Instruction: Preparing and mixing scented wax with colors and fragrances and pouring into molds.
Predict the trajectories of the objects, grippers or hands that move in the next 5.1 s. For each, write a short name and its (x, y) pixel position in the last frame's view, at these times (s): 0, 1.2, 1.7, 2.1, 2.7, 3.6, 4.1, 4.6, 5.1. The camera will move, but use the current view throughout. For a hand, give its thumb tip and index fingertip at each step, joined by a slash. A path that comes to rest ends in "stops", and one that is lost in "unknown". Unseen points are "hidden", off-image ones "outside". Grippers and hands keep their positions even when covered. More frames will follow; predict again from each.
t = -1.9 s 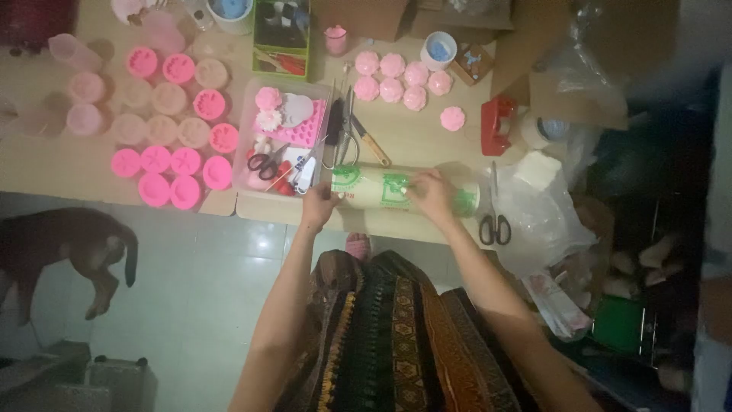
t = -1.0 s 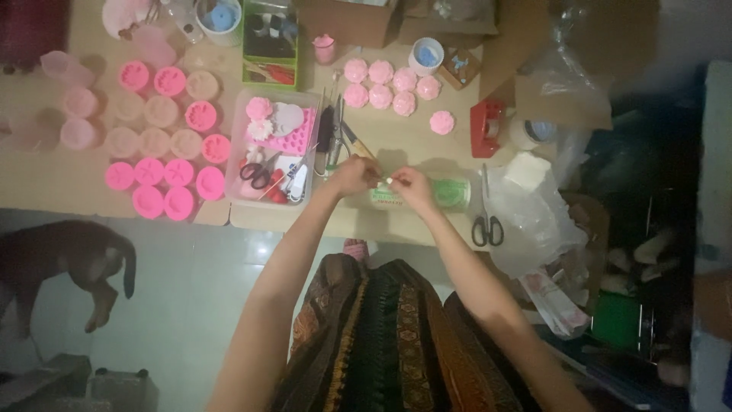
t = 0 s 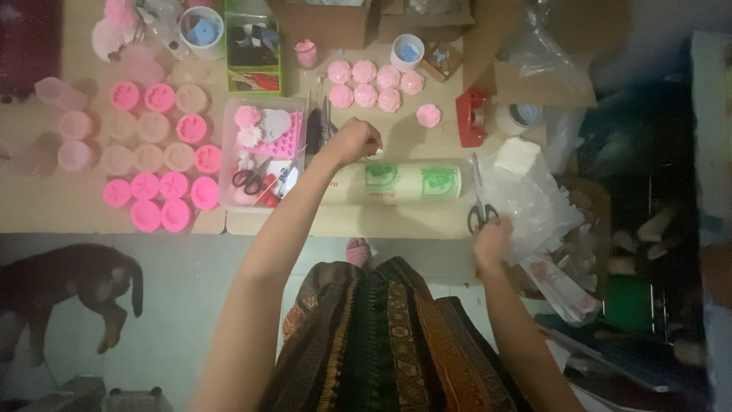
large black-handled scissors: (482, 206) (413, 205) (450, 197) (476, 214) stops
left hand: (372, 149)/(379, 147) (376, 145)/(383, 145) (386, 121)/(392, 118) (435, 160)/(442, 152) (547, 191)/(550, 183) (330, 223)/(323, 221) (332, 193)/(314, 170) (329, 197)/(318, 166) (332, 190)/(333, 166)
right hand: (479, 227)/(499, 218) (426, 222)/(434, 201) (440, 208)/(450, 197) (471, 218)/(480, 216) (637, 248)/(638, 245) (418, 178)/(413, 166) (374, 180)/(375, 176) (388, 177)/(386, 172) (390, 186)/(394, 178)

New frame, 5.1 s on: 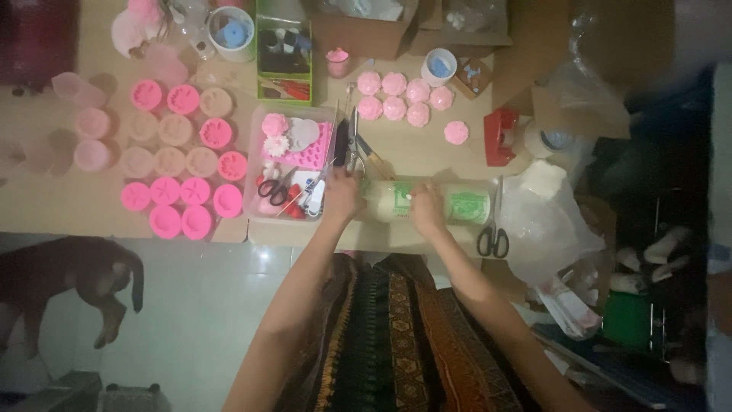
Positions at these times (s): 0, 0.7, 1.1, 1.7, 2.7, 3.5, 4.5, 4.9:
roll of cling film with green print: (420, 201) (418, 207) (419, 206) (423, 205) (419, 199) (415, 219) (437, 206) (423, 217)
pink flower-shaped wax candle: (455, 132) (455, 132) (455, 132) (455, 132) (455, 132) (455, 132) (459, 133) (473, 133)
left hand: (358, 199)/(360, 175) (393, 201)/(393, 196) (379, 199)/(388, 188) (372, 194)/(378, 192) (351, 233)/(361, 221) (373, 192)/(381, 186) (402, 163)/(401, 157) (401, 160)/(402, 156)
right hand: (415, 197)/(419, 188) (398, 208)/(397, 200) (399, 209)/(398, 203) (411, 208)/(409, 201) (430, 225)/(424, 220) (473, 207)/(470, 209) (471, 141)/(465, 131) (484, 138)/(481, 111)

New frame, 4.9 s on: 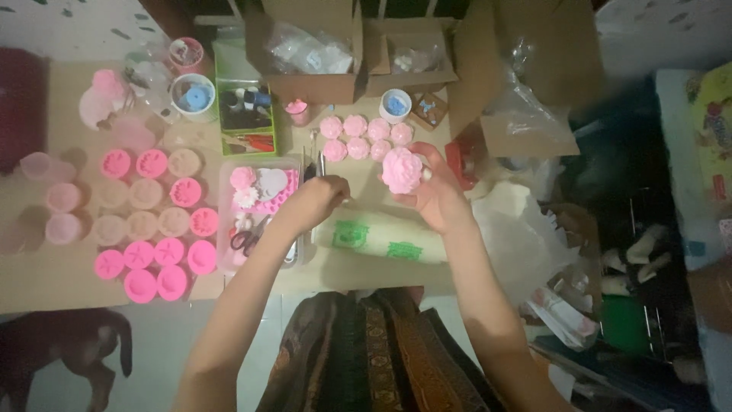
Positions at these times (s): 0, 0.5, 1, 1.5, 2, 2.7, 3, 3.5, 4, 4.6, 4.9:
pink flower-shaped wax candle: (401, 171) (343, 204) (336, 221) (343, 221) (346, 221) (345, 221) (344, 218) (345, 219) (346, 221) (349, 221) (354, 218)
left hand: (343, 200)/(344, 196) (329, 205)/(333, 201) (322, 187)/(329, 184) (337, 209)/(337, 201) (332, 214)/(335, 203) (326, 232)/(331, 221) (326, 230)/(331, 216) (328, 224)/(332, 218) (328, 223)/(333, 217) (328, 213)/(330, 198) (352, 220)/(353, 209)
right hand: (412, 174)/(410, 148) (352, 205)/(345, 183) (349, 207)/(333, 206) (352, 232)/(338, 209) (358, 229)/(352, 220) (356, 229)/(345, 214) (357, 225)/(347, 210) (358, 225)/(352, 217) (358, 226)/(351, 216) (361, 225)/(353, 216) (362, 223)/(358, 218)

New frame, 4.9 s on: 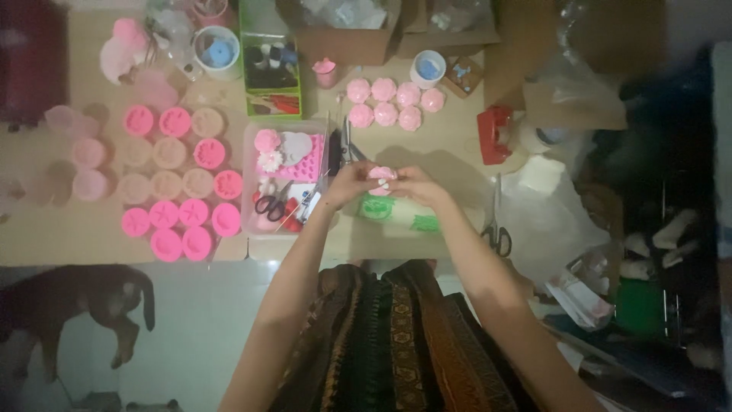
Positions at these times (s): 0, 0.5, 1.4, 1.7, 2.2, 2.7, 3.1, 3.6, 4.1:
large black-handled scissors: (496, 227) (490, 222) (511, 237) (430, 252) (414, 223) (448, 225) (450, 214) (436, 204) (407, 206)
pink flower-shaped wax candle: (382, 180) (370, 178) (381, 174) (379, 175) (380, 177) (384, 176) (383, 174) (384, 169) (384, 163)
left hand: (379, 182)/(380, 171) (368, 172)/(372, 165) (376, 165)/(383, 161) (376, 166)/(383, 162) (376, 168)/(385, 166) (379, 168)/(386, 167) (378, 165)/(386, 160) (378, 163)/(390, 156) (378, 154)/(385, 149)
right hand: (389, 186)/(385, 181) (499, 218)/(500, 221) (493, 250)/(486, 252) (451, 253)/(419, 275) (424, 223)/(400, 245) (447, 226)/(437, 241) (459, 233)/(470, 202) (453, 225)/(458, 195) (423, 227)/(430, 197)

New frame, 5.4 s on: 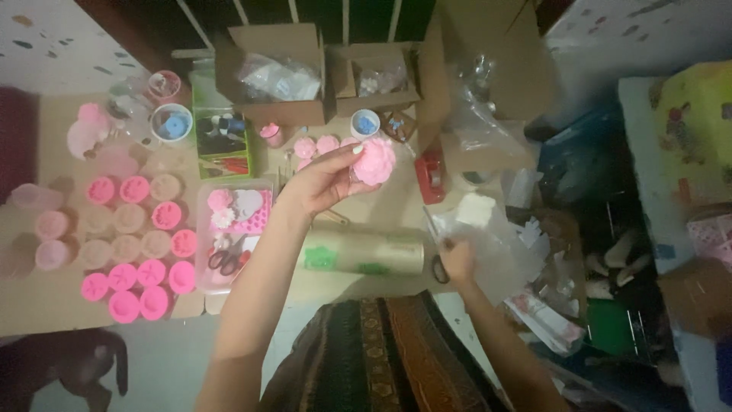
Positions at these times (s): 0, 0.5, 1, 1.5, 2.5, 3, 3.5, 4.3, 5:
large black-handled scissors: (438, 252) (428, 280) stops
pink flower-shaped wax candle: (374, 161) (380, 167) (390, 183) (392, 204) (380, 182) (397, 201) (392, 208) (378, 201) (375, 203)
left hand: (355, 150)/(371, 143) (361, 158)/(378, 154) (380, 176)/(387, 174) (382, 182)/(393, 186) (364, 192)/(380, 171) (380, 214)/(398, 182) (379, 223)/(392, 200) (373, 224)/(381, 191) (368, 228)/(376, 188)
right hand: (440, 243)/(444, 241) (393, 194)/(397, 190) (413, 172)/(409, 164) (417, 182)/(401, 170) (414, 197)/(418, 187) (406, 207)/(402, 183) (414, 204)/(414, 186) (421, 184)/(417, 178) (397, 183)/(392, 181)

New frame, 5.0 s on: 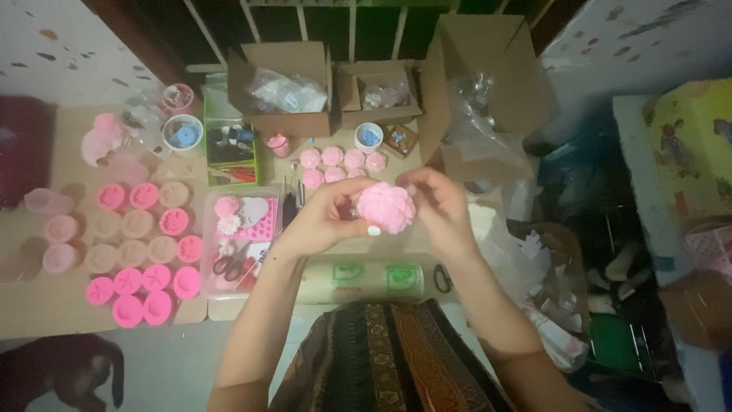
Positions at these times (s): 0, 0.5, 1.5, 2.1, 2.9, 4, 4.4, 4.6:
pink flower-shaped wax candle: (385, 207) (388, 186) (389, 167) (373, 183) (366, 192) (385, 199) (372, 185) (370, 185)
left hand: (380, 231)/(387, 193) (384, 206)/(386, 165) (395, 182)/(370, 131) (352, 180)/(361, 173) (340, 161)/(348, 155) (321, 234)/(322, 230) (270, 296)/(266, 291) (277, 292)/(273, 289)
right hand: (407, 189)/(402, 187) (411, 166)/(374, 170) (394, 192)/(401, 176) (387, 176)/(394, 171) (370, 184)/(367, 183) (388, 202)/(386, 198) (383, 189)/(387, 187) (404, 235)/(417, 221)

